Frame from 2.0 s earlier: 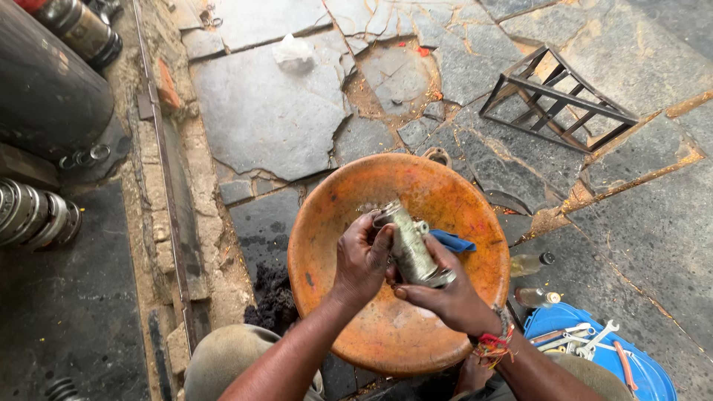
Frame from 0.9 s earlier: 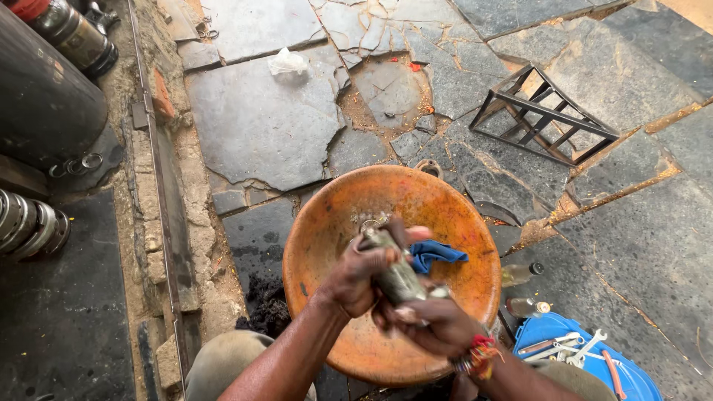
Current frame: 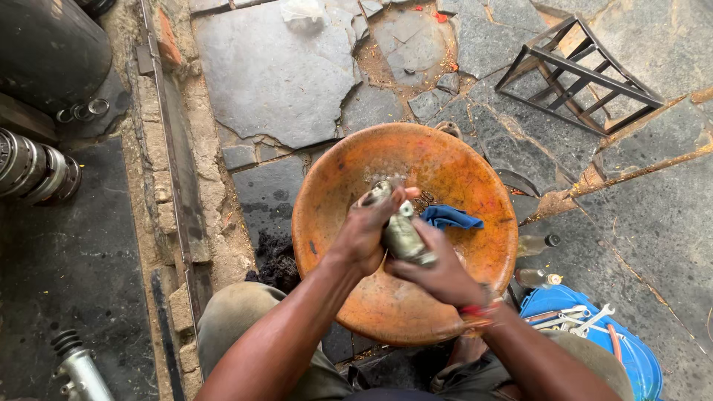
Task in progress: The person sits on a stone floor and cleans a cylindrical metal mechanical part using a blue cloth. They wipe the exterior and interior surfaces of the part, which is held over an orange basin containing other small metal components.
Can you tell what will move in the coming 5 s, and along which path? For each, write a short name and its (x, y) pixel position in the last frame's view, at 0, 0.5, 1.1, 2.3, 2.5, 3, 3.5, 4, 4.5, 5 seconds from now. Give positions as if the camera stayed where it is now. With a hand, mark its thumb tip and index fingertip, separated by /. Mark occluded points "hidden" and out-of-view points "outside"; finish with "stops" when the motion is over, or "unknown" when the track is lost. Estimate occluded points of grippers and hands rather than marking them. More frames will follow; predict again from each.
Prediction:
cylindrical metal housing with flange: (402, 232) (400, 229) (410, 246) (422, 198) (428, 196) (425, 202) (430, 205) (425, 208) (426, 235) (414, 267)
strip of brown sandpaper: (392, 185) (389, 184) (408, 200) (396, 195) (398, 202) (404, 214) (411, 183) (415, 183) (419, 195) (399, 218)
left hand: (397, 188)/(415, 192) (393, 191)/(400, 182) (385, 232)/(410, 224) (406, 217)/(407, 209) (415, 206)/(405, 189) (423, 219)/(420, 202) (415, 197)/(422, 193) (416, 191)/(415, 188) (416, 219)/(436, 198) (408, 266)/(418, 242)
right hand: (387, 268)/(392, 239) (386, 265)/(385, 236) (428, 282)/(391, 267) (423, 240)/(414, 212) (414, 239)/(412, 207) (412, 241)/(415, 210) (421, 241)/(414, 219) (410, 241)/(424, 216) (443, 277)/(409, 256) (410, 292)/(397, 265)

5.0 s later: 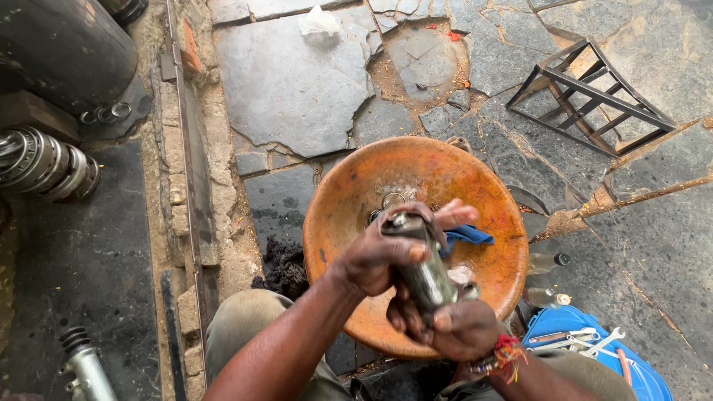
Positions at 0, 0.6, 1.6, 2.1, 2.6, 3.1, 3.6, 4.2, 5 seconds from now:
cylindrical metal housing with flange: (422, 266) (422, 254) (429, 219) (429, 225) (431, 255) (420, 248) (429, 259) (438, 262) (445, 243)
strip of brown sandpaper: (410, 216) (406, 208) (405, 208) (408, 213) (412, 202) (390, 196) (394, 209) (381, 209) (376, 203)
left hand: (418, 263)/(428, 240) (424, 225)/(433, 202) (443, 221)/(404, 204) (446, 241)/(438, 218) (430, 242)/(444, 204) (434, 225)/(425, 206) (401, 238)/(426, 235) (412, 227)/(436, 220) (404, 221)/(423, 193)
right hand: (416, 292)/(404, 265) (413, 286)/(408, 249) (434, 272)/(424, 248) (426, 276)/(424, 240) (437, 302)/(409, 274) (410, 291)/(408, 254) (433, 313)/(413, 267) (433, 303)/(430, 255) (431, 282)/(433, 238)

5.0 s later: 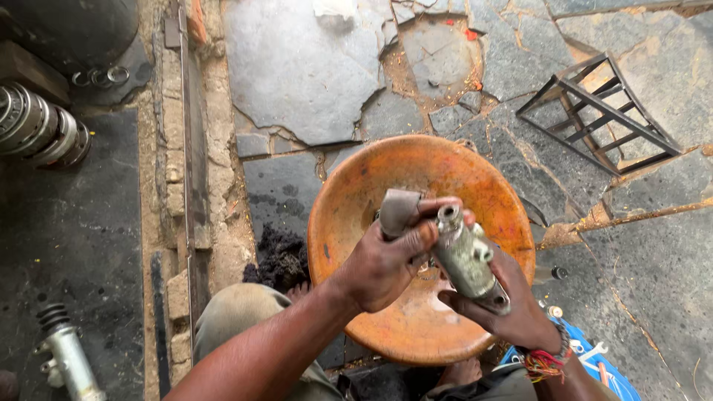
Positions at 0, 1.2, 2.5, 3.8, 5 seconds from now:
cylindrical metal housing with flange: (466, 260) (450, 260) (457, 264) (457, 265) (450, 250)
strip of brown sandpaper: (399, 211) (389, 193) (400, 193) (392, 206) (381, 179)
left hand: (429, 233)/(450, 205) (431, 216)/(435, 214) (447, 223)/(448, 213) (429, 239)/(443, 224) (419, 195)/(428, 192)
right hand: (443, 297)/(449, 251) (441, 306)/(458, 243) (448, 312)/(468, 253) (446, 308)/(453, 255) (444, 297)/(446, 244)

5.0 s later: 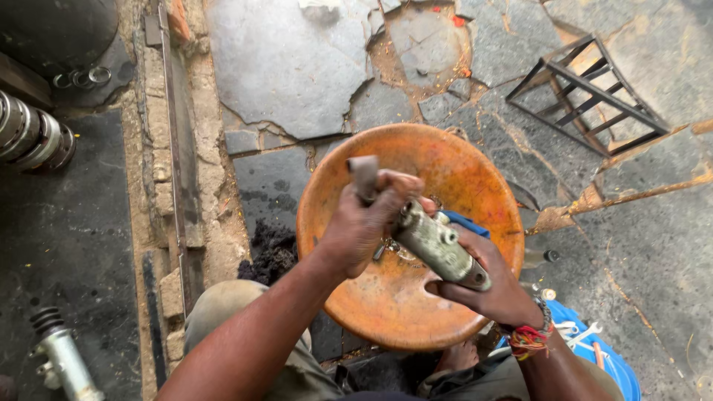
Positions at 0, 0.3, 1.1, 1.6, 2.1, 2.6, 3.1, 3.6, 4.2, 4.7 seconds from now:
cylindrical metal housing with flange: (435, 244) (459, 251) (447, 229) (426, 213) (357, 192) (396, 228) (394, 235) (378, 210) (394, 219) (404, 234)
strip of brown sandpaper: (364, 176) (383, 207) (424, 265) (430, 263) (434, 262) (435, 233) (410, 278) (417, 264) (424, 248) (422, 274)
left hand: (402, 190)/(411, 187) (416, 231)/(400, 195) (435, 266)/(402, 192) (426, 234)/(415, 197) (362, 171)/(349, 152) (409, 238)/(395, 204) (403, 239)/(391, 210) (393, 217)/(368, 192) (402, 230)/(395, 201) (415, 246)/(406, 220)
right hand: (431, 291)/(431, 239) (454, 308)/(433, 247) (452, 275)/(431, 234) (446, 269)/(440, 219) (428, 270)/(431, 264) (445, 235)/(449, 236) (407, 302)/(411, 294) (390, 262)/(392, 256) (424, 233)/(427, 229) (423, 248)/(421, 242)

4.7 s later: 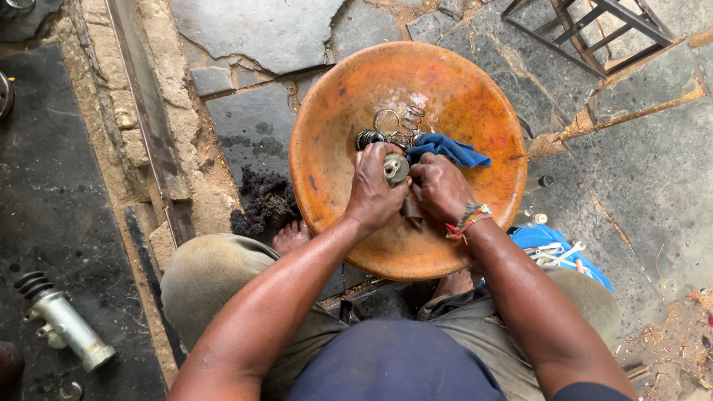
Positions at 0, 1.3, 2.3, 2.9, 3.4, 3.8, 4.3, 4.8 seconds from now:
strip of brown sandpaper: (412, 208) (417, 170) (414, 161) (417, 185) (410, 160) (421, 195) (417, 188) (411, 163)
left hand: (407, 179)/(397, 152) (411, 181)/(405, 159) (409, 185)/(401, 165) (410, 174)/(407, 159) (412, 165)/(399, 156) (419, 174)/(405, 161) (413, 185)/(408, 165) (415, 176)/(402, 163)
right hand: (413, 181)/(411, 175) (418, 160)/(420, 162) (417, 155)/(421, 161) (414, 171)/(419, 181) (411, 157)/(415, 164) (430, 179)/(435, 177) (416, 167)/(420, 171) (410, 159)/(416, 163)

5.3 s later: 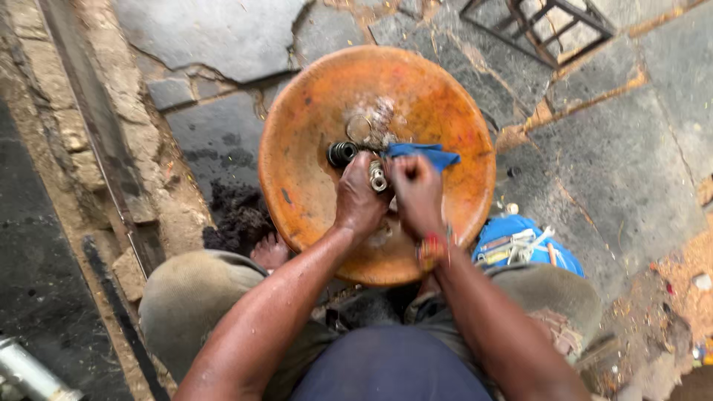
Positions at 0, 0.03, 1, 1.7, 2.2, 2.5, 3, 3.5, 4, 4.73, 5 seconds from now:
strip of brown sandpaper: (390, 175) (389, 184) (391, 189) (387, 181) (385, 162) (400, 188) (391, 177) (392, 178) (387, 165) (398, 195) (390, 182)
right hand: (391, 171)/(394, 177) (392, 171)/(396, 178) (392, 173)/(398, 182) (388, 170)/(395, 180) (384, 158)/(393, 169) (408, 178)/(412, 185) (388, 166)/(397, 174) (392, 172)/(398, 181) (389, 153)/(397, 166) (404, 174)/(409, 180) (394, 160)/(402, 168)

